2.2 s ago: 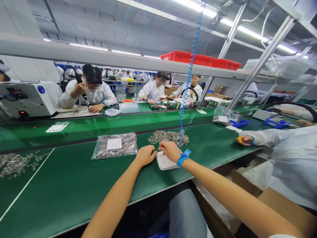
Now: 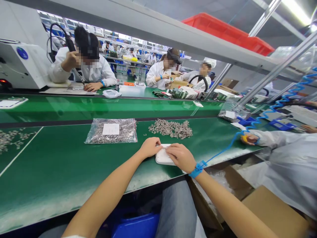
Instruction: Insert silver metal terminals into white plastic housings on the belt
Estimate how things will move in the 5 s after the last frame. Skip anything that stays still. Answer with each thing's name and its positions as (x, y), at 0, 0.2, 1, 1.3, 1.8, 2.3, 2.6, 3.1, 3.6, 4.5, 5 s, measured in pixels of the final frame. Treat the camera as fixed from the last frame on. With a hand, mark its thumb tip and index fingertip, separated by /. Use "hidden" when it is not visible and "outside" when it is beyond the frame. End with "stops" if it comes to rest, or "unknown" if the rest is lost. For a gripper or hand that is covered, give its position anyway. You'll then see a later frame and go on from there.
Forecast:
white plastic housing: (167, 155) (167, 154) (167, 154) (168, 154) (168, 153) (168, 154) (169, 153) (170, 153) (170, 154) (98, 160) (27, 166)
right hand: (168, 152)/(164, 153) (168, 153)/(164, 154) (168, 153)/(164, 151) (168, 153)/(164, 152) (169, 154)/(163, 151) (170, 153)/(164, 152) (169, 154)/(162, 152) (188, 133)/(186, 135) (175, 136)/(173, 134) (179, 136)/(176, 136) (147, 127)/(144, 128)

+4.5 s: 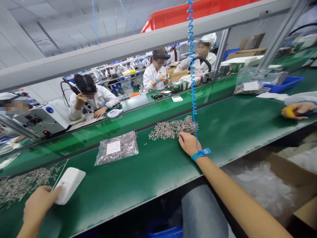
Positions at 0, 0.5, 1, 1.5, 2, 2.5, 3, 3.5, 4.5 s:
white plastic housing: (96, 183) (52, 196) hidden hidden hidden hidden hidden hidden hidden
right hand: (181, 136)/(178, 137) (141, 138)/(140, 140) (139, 141)/(141, 140) (140, 141)/(142, 141) (142, 144)/(141, 145) (141, 141)/(143, 145) (142, 142)/(143, 145) (143, 140)/(144, 142) (141, 143)/(142, 145)

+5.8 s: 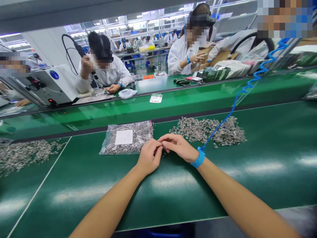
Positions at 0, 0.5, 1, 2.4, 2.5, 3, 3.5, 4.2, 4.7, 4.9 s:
right hand: (162, 143)/(159, 143) (165, 141)/(164, 140) (165, 140)/(166, 142) (165, 142)/(168, 146) (165, 144)/(168, 148) (164, 149)/(166, 150) (165, 148)/(168, 149) (163, 151)/(166, 150) (163, 146)/(163, 146) (164, 144)/(163, 146)

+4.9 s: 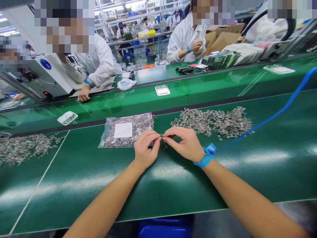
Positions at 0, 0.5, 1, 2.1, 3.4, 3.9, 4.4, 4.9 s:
left hand: (159, 138)/(161, 137) (161, 140)/(163, 140) (158, 140)/(160, 141) (161, 146)/(166, 148) (161, 141)/(165, 140) (160, 144)/(165, 143) (162, 141)/(163, 140) (168, 146)/(164, 137)
right hand: (165, 137)/(163, 139) (167, 136)/(163, 137) (169, 137)/(163, 139) (168, 140)/(168, 141) (168, 139)/(168, 140) (167, 142)/(166, 143) (170, 138)/(170, 138) (170, 140)/(169, 140)

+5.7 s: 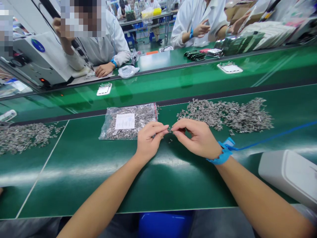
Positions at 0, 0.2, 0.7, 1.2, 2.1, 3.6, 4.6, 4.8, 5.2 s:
white plastic housing: (292, 176) (292, 176) (292, 176) (292, 176) (292, 176) (220, 184) (199, 182) (199, 181) (202, 183)
left hand: (167, 130)/(171, 129) (166, 130)/(170, 129) (165, 131)/(172, 131) (167, 131)/(172, 132) (169, 141)/(172, 136) (187, 161)/(183, 158) (186, 169)/(182, 162) (188, 171)/(185, 161) (189, 171)/(189, 158)
right hand: (176, 131)/(173, 134) (175, 133)/(172, 135) (175, 133)/(173, 133) (173, 133)/(172, 134) (175, 127)/(176, 127) (228, 166)/(222, 169) (196, 157)/(197, 159) (197, 158)/(198, 161) (201, 164)/(201, 164)

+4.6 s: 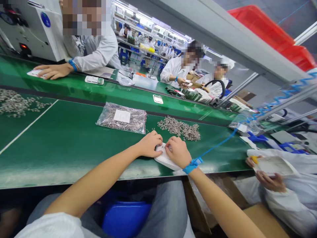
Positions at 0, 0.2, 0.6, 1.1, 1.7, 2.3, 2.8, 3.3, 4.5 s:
white plastic housing: (168, 157) (168, 156) (170, 157) (169, 157) (170, 156) (171, 157) (164, 164) (72, 148) hidden
left hand: (161, 153)/(159, 149) (162, 154)/(161, 148) (162, 155)/(163, 147) (163, 150)/(162, 149) (164, 151)/(162, 149) (165, 150)/(161, 150) (153, 155)/(151, 155) (53, 146)/(51, 147) (157, 134)/(155, 131)
right hand: (167, 147)/(167, 148) (168, 148)/(168, 149) (170, 150)/(170, 149) (171, 155)/(167, 155) (172, 155)/(167, 155) (172, 156)/(166, 156) (175, 148)/(173, 147) (149, 136)/(151, 134) (156, 128)/(156, 128)

